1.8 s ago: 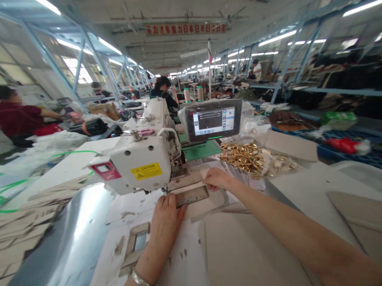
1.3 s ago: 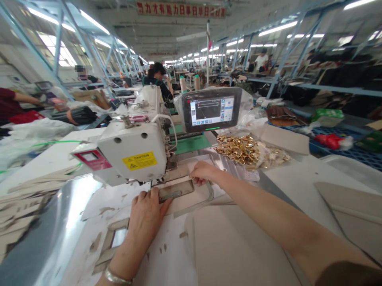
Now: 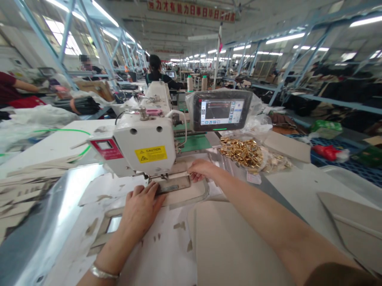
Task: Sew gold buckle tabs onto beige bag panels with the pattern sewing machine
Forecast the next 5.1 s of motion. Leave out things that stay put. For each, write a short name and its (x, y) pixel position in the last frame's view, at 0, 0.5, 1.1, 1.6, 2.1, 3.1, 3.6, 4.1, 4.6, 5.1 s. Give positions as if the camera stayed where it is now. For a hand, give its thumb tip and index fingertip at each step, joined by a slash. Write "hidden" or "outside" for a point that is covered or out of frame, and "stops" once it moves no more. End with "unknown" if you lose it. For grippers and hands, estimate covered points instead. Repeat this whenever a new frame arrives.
beige bag panel with tab: (184, 192) (198, 186) (197, 187) outside hidden hidden hidden hidden hidden hidden
beige bag panel: (239, 246) (239, 246) (267, 266) (237, 270) (232, 230) (185, 188) (185, 189) (192, 192) (186, 191) (190, 190)
left hand: (163, 195)/(159, 187) (195, 202)/(193, 204) (220, 217)/(228, 219) (215, 222)/(223, 222) (208, 198)/(207, 195) (203, 228)/(193, 201) (200, 222)/(195, 200) (197, 220)/(193, 203) (197, 225)/(188, 205) (196, 225)/(188, 204)
right hand: (189, 174)/(189, 175) (201, 170)/(203, 170) (207, 168)/(209, 170) outside (256, 196)/(249, 189) (204, 170)/(203, 169) (215, 195)/(209, 183) (219, 206)/(214, 195) (219, 205)/(216, 201) (219, 205)/(218, 201)

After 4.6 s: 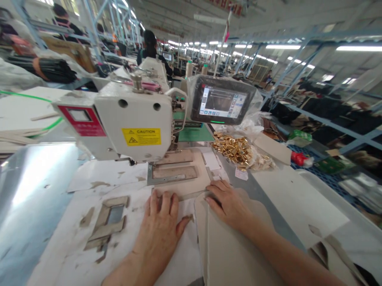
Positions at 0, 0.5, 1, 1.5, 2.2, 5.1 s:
left hand: (184, 216)/(176, 196) (183, 216)/(176, 195) (183, 215)/(175, 202) (182, 216)/(176, 202) (180, 216)/(175, 202) (74, 195)/(82, 195)
right hand: (209, 198)/(206, 194) (209, 198)/(208, 194) (211, 197)/(207, 190) (203, 169)/(203, 158) (211, 182)/(206, 178) (192, 173)/(189, 167)

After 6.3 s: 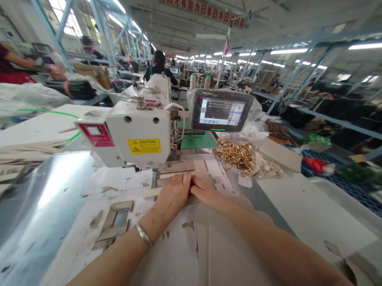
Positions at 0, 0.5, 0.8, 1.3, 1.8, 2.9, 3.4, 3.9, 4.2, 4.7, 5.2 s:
beige bag panel: (197, 171) (193, 190) (193, 191) (194, 191) (195, 190) (194, 191) (194, 191) (190, 192) (191, 192) (180, 193) (161, 196)
beige strip tab: (156, 191) (184, 175) (184, 173) (183, 173) (185, 173) (184, 173) (175, 175) (179, 174) (180, 174) (171, 175) (150, 177)
gold buckle: hidden (195, 173) (193, 170) (195, 169) (196, 171) (199, 171) (198, 174) (198, 174) (199, 174) (191, 174) (173, 177)
left hand: (185, 183)/(188, 182) (187, 193)/(184, 175) (187, 191)/(181, 174) (184, 188)/(178, 173) (184, 188)/(181, 174) (184, 188)/(181, 174) (186, 187)/(188, 174) (170, 191)/(167, 179) (170, 190)/(165, 184) (160, 190)/(152, 189) (140, 193)/(128, 193)
right hand: (188, 189)/(181, 187) (192, 175)/(197, 177) (189, 171)/(195, 173) (191, 171)/(196, 173) (188, 174)/(197, 176) (191, 172)/(199, 169) (193, 175)/(197, 174) (194, 173)/(197, 173) (196, 175)/(198, 175) (188, 176)/(189, 176) (169, 178)/(170, 180)

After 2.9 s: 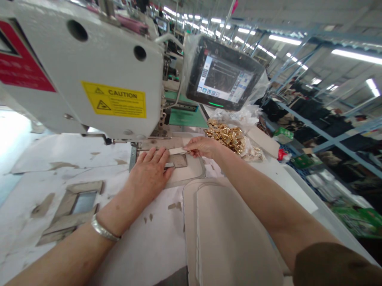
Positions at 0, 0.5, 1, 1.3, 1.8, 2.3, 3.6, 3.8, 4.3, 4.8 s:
beige bag panel: (182, 172) (182, 171) (177, 172) (179, 173) (167, 173) (143, 176) (175, 166) (172, 167) (195, 158) hidden
beige bag panel: (230, 237) (230, 237) (230, 237) (230, 237) (230, 237) (230, 237) (230, 237) (230, 237) (245, 245) (246, 246)
beige strip tab: (172, 152) (161, 153) (166, 152) (167, 152) (155, 152) (127, 153) (164, 148) (162, 149) (189, 146) hidden
gold buckle: (189, 150) (188, 154) (187, 153) (189, 154) (180, 153) (158, 155) (188, 149) (188, 150) hidden hidden
left hand: (171, 168)/(168, 152) (173, 167)/(177, 153) (154, 171)/(151, 157) (154, 169)/(148, 162) (142, 169)/(131, 167) (113, 172)/(94, 171) (163, 183)/(161, 186) (197, 196)/(195, 187) (210, 199)/(211, 188) (213, 198)/(216, 194)
right hand: (180, 151)/(189, 147) (182, 154)/(187, 153) (182, 152)/(186, 153) (185, 155)/(188, 155) (176, 155)/(178, 155) (153, 156)/(155, 158) (184, 149)/(185, 149) (183, 149)/(185, 149) (206, 142)/(208, 143) unknown

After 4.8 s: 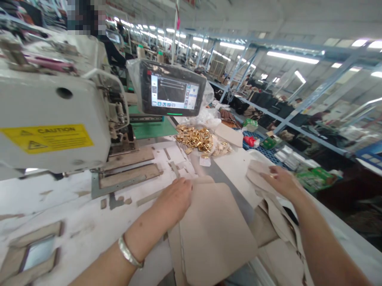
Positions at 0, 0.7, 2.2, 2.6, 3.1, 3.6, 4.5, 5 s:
beige bag panel: (214, 232) (176, 253) (144, 184) (140, 186) (140, 185) (141, 184) (143, 188) (143, 188)
stack of beige panels: (210, 237) (175, 249) (161, 239) stops
left hand: (187, 200)/(190, 195) (131, 248)/(141, 243) (151, 231)/(132, 208) (147, 225)/(137, 204) (146, 221)/(141, 201) (145, 219)/(141, 204) (19, 232)/(18, 246) unknown

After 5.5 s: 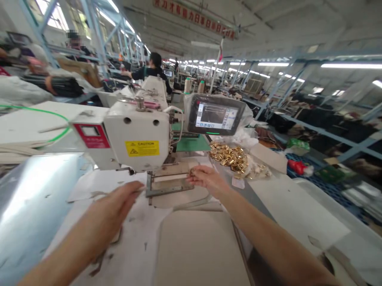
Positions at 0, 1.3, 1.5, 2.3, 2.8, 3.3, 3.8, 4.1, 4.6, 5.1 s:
beige bag panel: (182, 195) (190, 194) (190, 193) (190, 194) (191, 194) (190, 193) (190, 194) (190, 194) (191, 193) (186, 195)

